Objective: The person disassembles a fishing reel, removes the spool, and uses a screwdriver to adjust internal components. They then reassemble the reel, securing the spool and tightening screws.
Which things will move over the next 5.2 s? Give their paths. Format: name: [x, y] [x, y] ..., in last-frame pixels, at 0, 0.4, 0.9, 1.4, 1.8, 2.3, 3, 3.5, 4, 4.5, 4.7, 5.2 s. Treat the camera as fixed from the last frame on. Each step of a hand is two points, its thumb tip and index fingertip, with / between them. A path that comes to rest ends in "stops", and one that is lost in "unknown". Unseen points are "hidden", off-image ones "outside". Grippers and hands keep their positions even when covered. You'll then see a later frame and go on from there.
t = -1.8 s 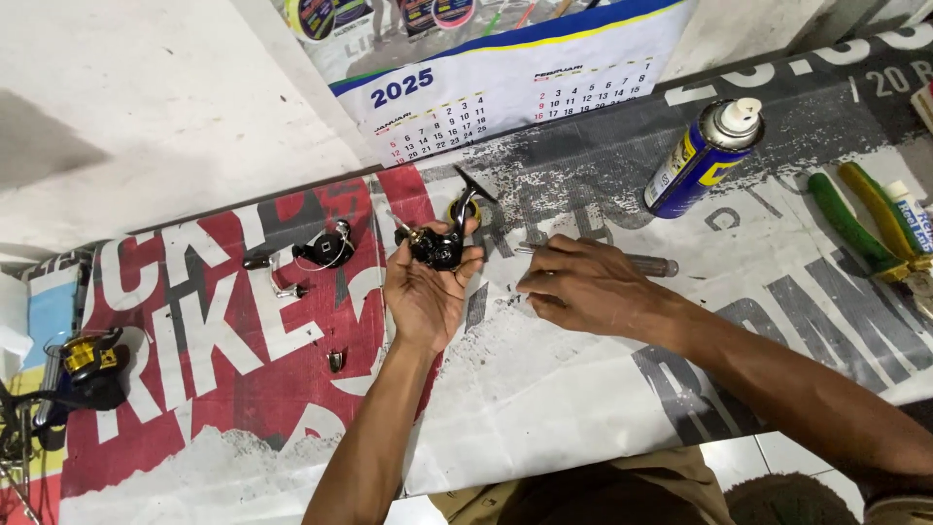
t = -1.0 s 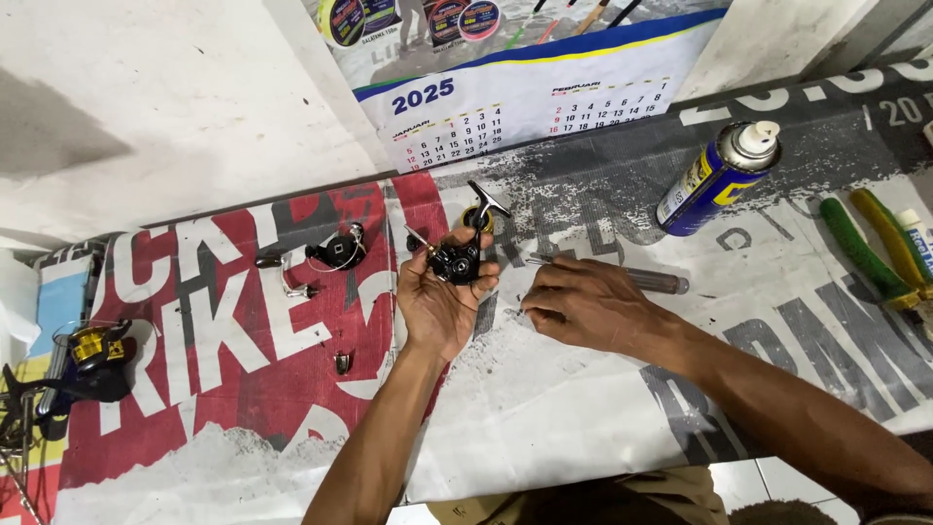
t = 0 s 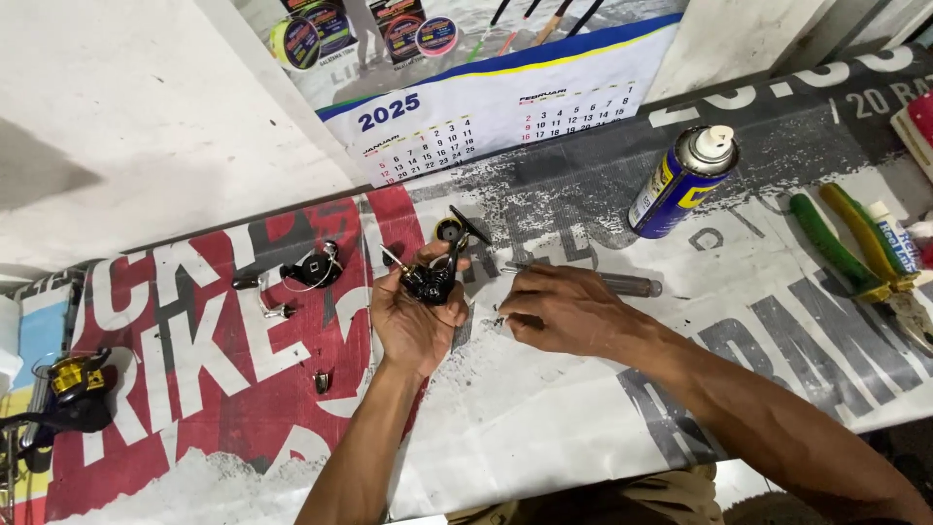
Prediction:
left hand: [393, 274]/[445, 244] [385, 274]/[425, 239] [385, 274]/[426, 239] [388, 274]/[430, 238] [391, 273]/[434, 238] [390, 272]/[432, 237] [390, 274]/[432, 239] [392, 272]/[434, 237] [395, 272]/[436, 240] [405, 272]/[444, 241] stops
right hand: [511, 317]/[519, 322] [520, 301]/[519, 306] [515, 308]/[512, 311] [515, 309]/[496, 308] [514, 314]/[503, 311] [512, 320]/[493, 317] [508, 326]/[492, 319] [492, 328]/[494, 333] [505, 321]/[502, 316] [499, 320]/[505, 318] stops

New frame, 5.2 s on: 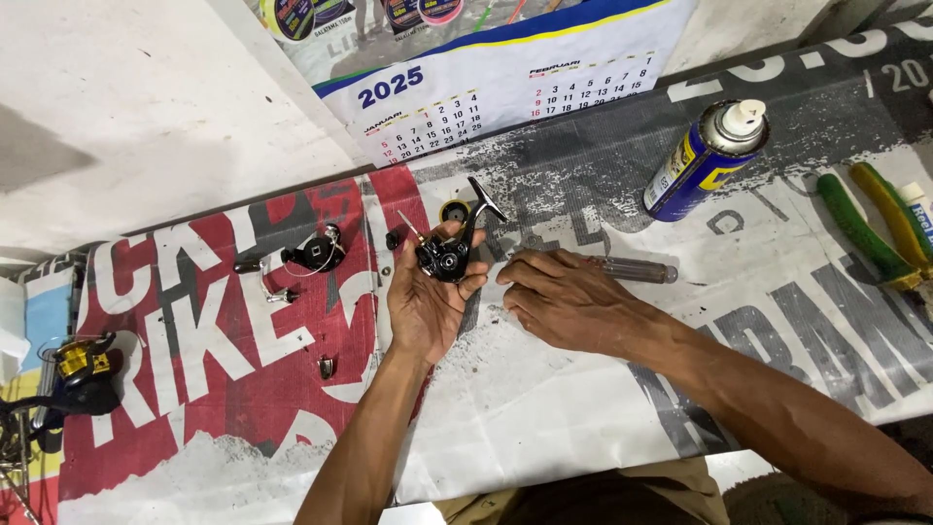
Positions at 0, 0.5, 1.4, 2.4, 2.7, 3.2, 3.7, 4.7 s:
black fishing reel body: [445, 255] [443, 256] [446, 256] [446, 255] [445, 256] [445, 257] [450, 258] [493, 278]
left hand: [407, 244]/[456, 225] [402, 244]/[455, 226] [406, 245]/[457, 225] [405, 245]/[456, 226] [405, 243]/[457, 225] [406, 244]/[456, 226] [411, 245]/[461, 228] [464, 265]/[505, 242]
right hand: [511, 310]/[518, 306] [531, 296]/[529, 293] [514, 293]/[522, 293] [521, 308]/[516, 300] [516, 307]/[511, 307] [524, 299]/[512, 293] [517, 301]/[518, 297] [517, 269]/[513, 270]

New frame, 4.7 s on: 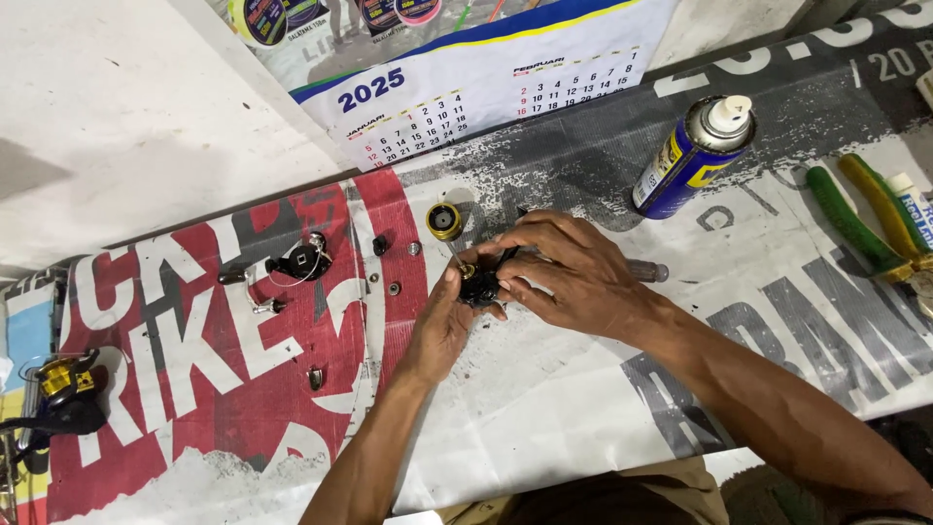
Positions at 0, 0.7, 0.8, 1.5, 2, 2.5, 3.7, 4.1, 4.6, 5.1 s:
black fishing reel body: [480, 283] [487, 288] [487, 287] [487, 286] [490, 286] [491, 287] [459, 270] [479, 281] [485, 282] [486, 286]
left hand: [450, 271]/[491, 246] [461, 277]/[500, 249] [459, 277]/[500, 251] [460, 280]/[500, 248] [461, 281]/[499, 249] [464, 283]/[500, 250] [420, 260]/[471, 232] [446, 271]/[491, 242] [456, 276]/[494, 241] [460, 280]/[499, 249]
right hand: [503, 275]/[499, 276] [513, 277]/[510, 282] [512, 280]/[508, 283] [516, 282]/[512, 280] [519, 281]/[512, 281] [516, 286]/[513, 284] [527, 268]/[524, 266] [516, 278]/[507, 280] [514, 275]/[509, 274] [511, 283]/[512, 271]

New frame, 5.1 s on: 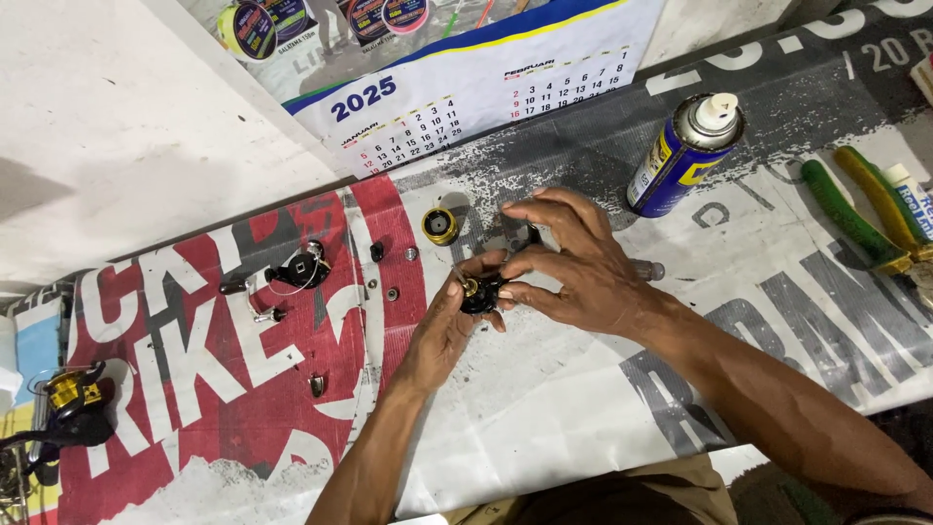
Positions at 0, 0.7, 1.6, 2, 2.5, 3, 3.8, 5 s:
black fishing reel body: [480, 290] [445, 277] [423, 267] [425, 269] [428, 269] stops
screwdriver with red and clear handle: [646, 270] [646, 270] [525, 271] stops
left hand: [453, 285]/[492, 253] [410, 272]/[459, 240] [391, 269]/[425, 218] [396, 273]/[427, 221] [402, 274]/[431, 221] [413, 280]/[435, 222] [410, 282]/[432, 224] [419, 287]/[432, 223]
right hand: [504, 287]/[504, 275] [541, 262]/[533, 221] [533, 291]/[522, 260] [532, 283]/[525, 263] [535, 279]/[523, 266] [538, 291]/[534, 265] [533, 276]/[535, 258] [535, 277]/[540, 269]

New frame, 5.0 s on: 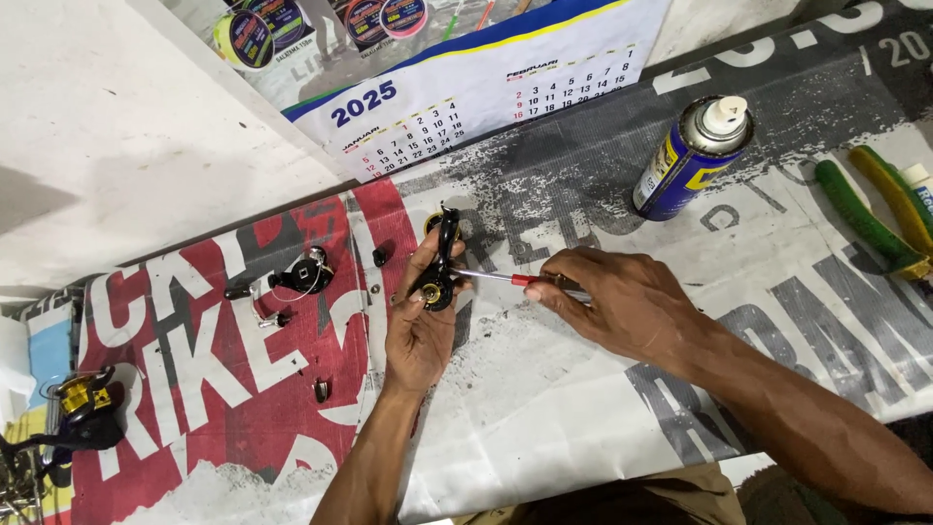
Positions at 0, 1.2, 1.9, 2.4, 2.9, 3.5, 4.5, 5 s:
screwdriver with red and clear handle: [529, 281] [525, 282] [516, 286] [519, 294] [517, 288] [515, 294] [518, 296] [509, 287]
right hand: [537, 287]/[543, 278] [535, 289]/[535, 275] [541, 305]/[517, 283] [533, 295]/[514, 287] [538, 300]/[504, 284] [527, 308]/[509, 292] [530, 303]/[507, 293] [515, 299]/[500, 278]

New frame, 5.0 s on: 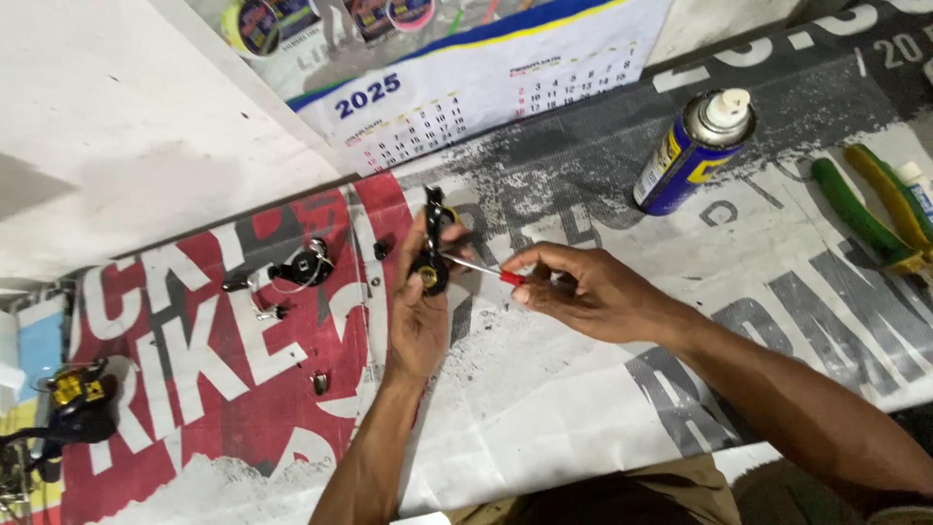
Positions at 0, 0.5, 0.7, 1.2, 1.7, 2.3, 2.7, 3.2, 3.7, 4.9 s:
black fishing reel body: [432, 258] [416, 265] [420, 268] [424, 269] [420, 274] [418, 270] [420, 270] [415, 269] [419, 269] [476, 272]
screwdriver with red and clear handle: [513, 279] [497, 313] [495, 313] [491, 318] [498, 309] [491, 328] [496, 313] [512, 291] [506, 307] [509, 303]
left hand: [419, 282]/[426, 216] [378, 263]/[413, 222] [382, 263]/[420, 221] [386, 264]/[425, 221] [381, 265]/[430, 219] [379, 264]/[427, 220] [379, 265]/[428, 222] [376, 263]/[423, 219] [377, 266]/[422, 223] [451, 279]/[484, 237]
right hand: [519, 290]/[503, 270] [516, 316]/[512, 310] [515, 319]/[510, 307] [511, 324]/[496, 305] [515, 315]/[505, 308] [514, 326]/[494, 315] [515, 316]/[496, 309] [528, 303]/[526, 298] [525, 318]/[530, 315] [500, 307]/[497, 298]

